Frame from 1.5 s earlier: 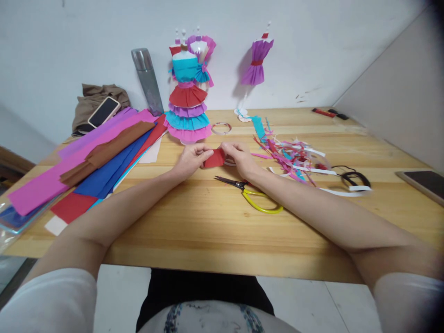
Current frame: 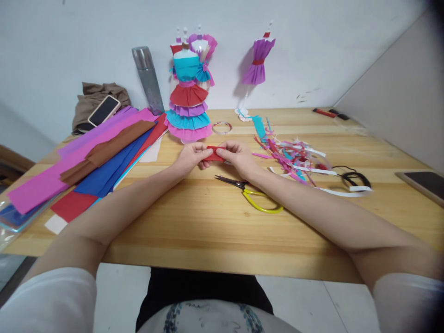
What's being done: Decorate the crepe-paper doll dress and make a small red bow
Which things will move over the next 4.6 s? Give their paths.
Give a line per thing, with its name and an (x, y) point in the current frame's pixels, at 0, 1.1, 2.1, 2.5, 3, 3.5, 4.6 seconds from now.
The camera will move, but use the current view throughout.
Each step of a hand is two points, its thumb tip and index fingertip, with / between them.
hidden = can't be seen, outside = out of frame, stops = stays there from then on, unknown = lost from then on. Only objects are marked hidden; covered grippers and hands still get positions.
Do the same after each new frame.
left hand: (218, 150)/(207, 155) (221, 159)/(217, 161) (224, 160)/(218, 161) (217, 160)/(216, 161) (213, 153)/(210, 153) (221, 157)/(216, 155) (220, 155)/(216, 155)
right hand: (213, 150)/(219, 154) (216, 147)/(220, 154) (214, 143)/(221, 149) (214, 148)/(218, 149) (216, 151)/(218, 144) (215, 149)/(222, 149) (214, 151)/(220, 151)

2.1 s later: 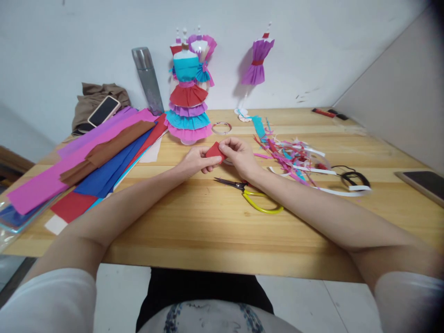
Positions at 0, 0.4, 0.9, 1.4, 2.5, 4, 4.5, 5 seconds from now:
small red crepe paper piece: (214, 152) (214, 154) (212, 150) (213, 150) (213, 150) (208, 147) stops
scissors with yellow and red handles: (248, 191) (248, 191) (248, 191) (248, 191) (248, 191) (248, 191) (233, 190) (236, 169)
left hand: (224, 160)/(218, 161) (217, 160)/(216, 161) (213, 154)/(210, 153) (221, 157)/(216, 155) (220, 155)/(216, 155) (214, 148)/(208, 153) (212, 147)/(205, 153) (213, 145)/(207, 149)
right hand: (214, 143)/(221, 150) (214, 148)/(218, 149) (216, 151)/(218, 144) (215, 149)/(222, 149) (214, 151)/(220, 151) (240, 195)/(230, 194) (237, 189)/(221, 186) (237, 177)/(224, 171)

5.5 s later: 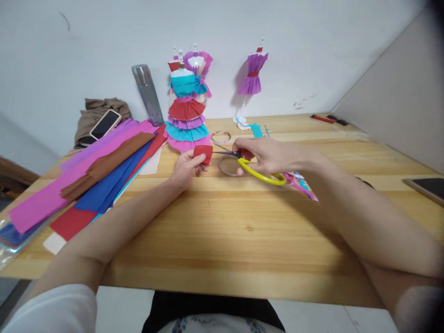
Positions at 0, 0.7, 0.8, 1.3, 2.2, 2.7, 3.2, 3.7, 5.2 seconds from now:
small red crepe paper piece: (203, 154) (212, 161) (212, 161) (203, 156) stops
scissors with yellow and red handles: (246, 161) (228, 156) (228, 156) (235, 159) (234, 164) (233, 164) (233, 164) (233, 164) (234, 168)
left hand: (210, 154)/(204, 159) (221, 164)/(217, 163) (219, 163)/(216, 160) (209, 156)/(205, 157) stops
right hand: (235, 170)/(241, 158) (216, 162)/(223, 150) (214, 163)/(223, 151) (219, 166)/(224, 159) (219, 170)/(220, 159) (220, 172)/(221, 161) (221, 170)/(225, 160) (221, 170)/(227, 162) (222, 174)/(221, 163)

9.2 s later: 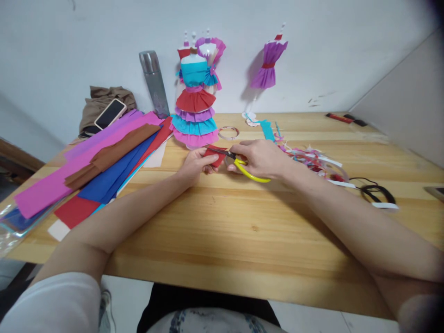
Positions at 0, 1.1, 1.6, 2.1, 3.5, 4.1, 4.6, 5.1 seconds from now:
small red crepe paper piece: (216, 156) (206, 149) (213, 154) (214, 155) (223, 161) (223, 161) (218, 156) (215, 154)
scissors with yellow and red handles: (239, 161) (247, 174) (238, 198) (233, 202) (233, 202) (233, 202) (233, 202) (233, 199)
left hand: (222, 156)/(219, 158) (213, 145)/(208, 149) (221, 151)/(214, 155) (223, 152)/(216, 158) (227, 160)/(220, 163) (228, 161)/(220, 163) (222, 154)/(216, 158) (221, 152)/(214, 156)
right hand: (226, 166)/(231, 157) (237, 182)/(235, 176) (237, 201)/(229, 198) (237, 178)/(239, 184) (220, 158)/(229, 159) (221, 156)/(228, 157) unknown

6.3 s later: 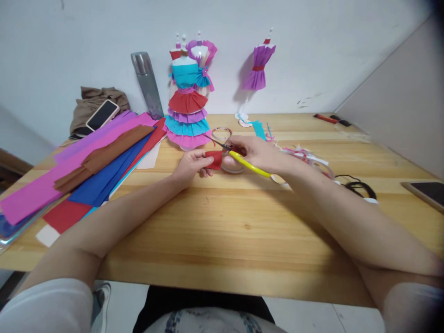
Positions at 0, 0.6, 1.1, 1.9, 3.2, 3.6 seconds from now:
scissors with yellow and red handles: (237, 154) (246, 163) stops
right hand: (218, 160)/(228, 155) (233, 172)/(243, 169) (231, 172)/(240, 170) (232, 172)/(244, 167) (234, 173)/(246, 166) (233, 173)/(249, 166)

